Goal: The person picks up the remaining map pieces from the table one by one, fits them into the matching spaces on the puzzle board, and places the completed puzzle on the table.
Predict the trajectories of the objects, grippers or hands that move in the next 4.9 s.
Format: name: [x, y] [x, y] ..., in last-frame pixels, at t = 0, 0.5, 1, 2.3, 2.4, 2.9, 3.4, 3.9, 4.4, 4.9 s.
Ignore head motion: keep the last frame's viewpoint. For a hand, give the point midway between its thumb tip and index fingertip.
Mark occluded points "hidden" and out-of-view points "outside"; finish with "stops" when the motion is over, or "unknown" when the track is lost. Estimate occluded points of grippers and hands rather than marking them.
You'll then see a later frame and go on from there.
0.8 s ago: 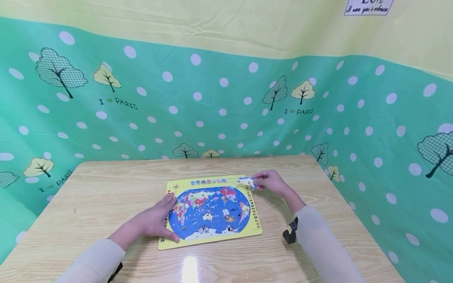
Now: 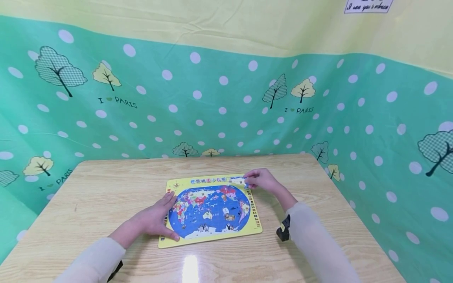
pale yellow and blue map puzzle piece: [239, 181] [231, 182] [222, 184] [203, 190] [202, 190] [199, 191] stops
right hand: [242, 180] [234, 181] [225, 183] [206, 188] [205, 188] [201, 188] [202, 189] stops

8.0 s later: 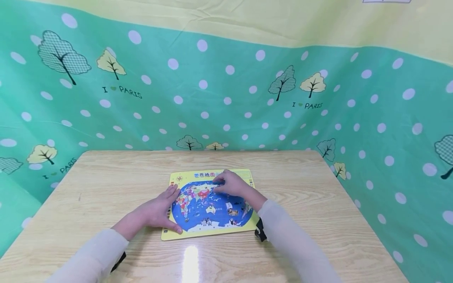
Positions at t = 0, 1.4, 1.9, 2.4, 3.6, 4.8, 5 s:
right hand: [209, 188] [201, 192] stops

